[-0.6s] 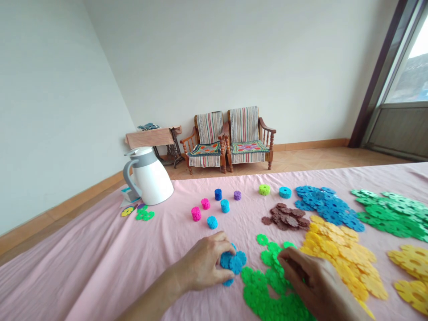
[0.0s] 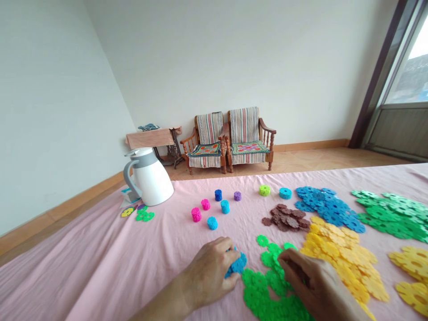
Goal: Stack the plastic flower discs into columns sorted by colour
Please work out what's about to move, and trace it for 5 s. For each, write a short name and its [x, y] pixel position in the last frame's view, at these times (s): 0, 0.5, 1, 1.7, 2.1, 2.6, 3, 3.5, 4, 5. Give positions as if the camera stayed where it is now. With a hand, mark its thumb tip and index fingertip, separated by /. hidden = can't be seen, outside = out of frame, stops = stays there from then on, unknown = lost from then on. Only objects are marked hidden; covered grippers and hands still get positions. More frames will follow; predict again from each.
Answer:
blue flower disc: [235, 264] [212, 219] [211, 219] [211, 219] hidden hidden hidden hidden hidden hidden
blue flower disc: [227, 261] [227, 261] [227, 261] [230, 261] [222, 242] [210, 219] stops
left hand: [237, 277]/[237, 276] [213, 222]/[216, 220] [210, 222]/[214, 217] [226, 273]/[231, 268] [220, 250]/[224, 243] [209, 222]/[212, 218] [211, 228]/[216, 218] [212, 227]/[213, 226] [212, 226]/[211, 228] [224, 258]/[233, 257]

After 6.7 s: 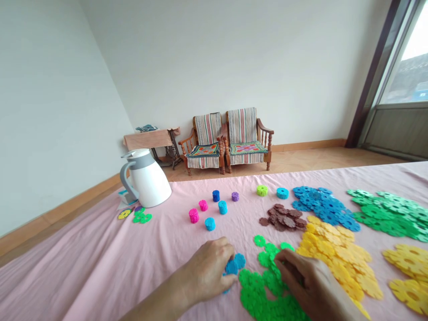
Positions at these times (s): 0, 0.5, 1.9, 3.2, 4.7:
blue flower disc: [231, 267] [212, 226] [209, 221] [210, 220] hidden
blue flower disc: [239, 260] [239, 260] [239, 260] [240, 260] [210, 221]
left hand: [230, 278]/[227, 273] [210, 233]/[215, 229] [207, 229]/[217, 218] [239, 274]/[246, 265] [220, 294]/[229, 280]

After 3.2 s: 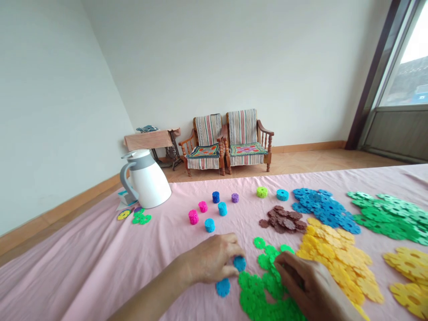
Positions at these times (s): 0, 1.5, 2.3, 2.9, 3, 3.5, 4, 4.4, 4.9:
blue flower disc: [239, 263] [209, 223] hidden hidden hidden hidden hidden hidden hidden
blue flower disc: [223, 287] [223, 286] [207, 221] stops
pile of small green flower discs: [265, 291] [265, 291] [265, 291] [265, 291] [265, 291] [265, 291] [265, 291] [276, 292] [266, 293]
left hand: [238, 277]/[245, 268] [219, 297]/[228, 283] [203, 226]/[210, 222] [207, 227]/[210, 223] [207, 224]/[212, 218] [238, 291]/[256, 281] [250, 301]/[256, 279] outside/[262, 285] outside/[256, 273]
right hand: [276, 266]/[281, 283] [277, 269]/[282, 283] [276, 265]/[280, 281] [275, 267]/[282, 283] [276, 266]/[281, 282] [289, 251]/[290, 264] [322, 275]/[308, 269] [321, 305]/[301, 281] [287, 255]/[280, 259]

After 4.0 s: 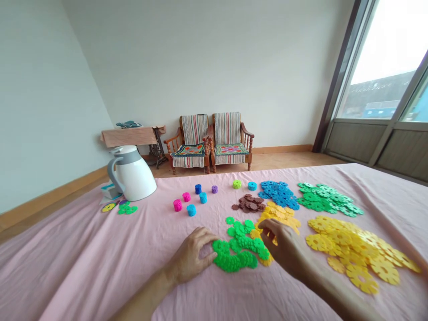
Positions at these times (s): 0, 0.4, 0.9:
pile of small green flower discs: [239, 250] [238, 252] [231, 253]
left hand: [217, 256]/[223, 243] [224, 273]/[227, 245] [220, 271]/[223, 239]
right hand: [265, 234]/[259, 232] [264, 254]/[255, 242] [246, 225]/[242, 228]

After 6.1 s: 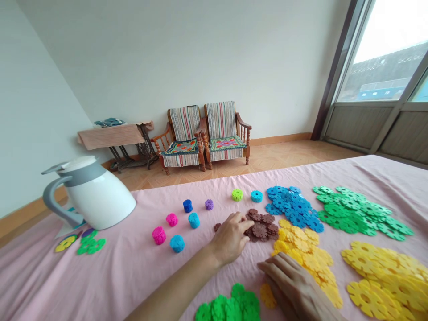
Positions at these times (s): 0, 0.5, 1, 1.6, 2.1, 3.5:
brown flower disc: [249, 228] [237, 227] [217, 227] [217, 228] [217, 228] hidden
brown flower disc: hidden hidden hidden [252, 226] [253, 225] [218, 227]
left hand: [248, 240]/[256, 226] [235, 234]/[241, 228] [218, 232]/[222, 230] [250, 234]/[253, 227] [257, 232]/[256, 223] [218, 231]/[222, 232]

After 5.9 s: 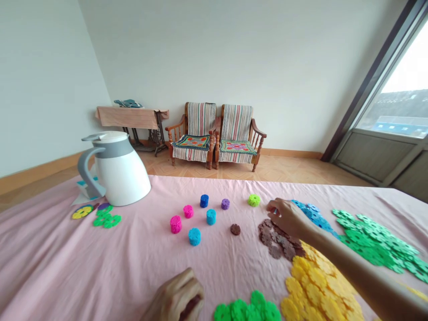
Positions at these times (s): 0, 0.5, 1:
right hand: [270, 214]/[268, 214] [273, 223]/[276, 220] [264, 218]/[267, 217]

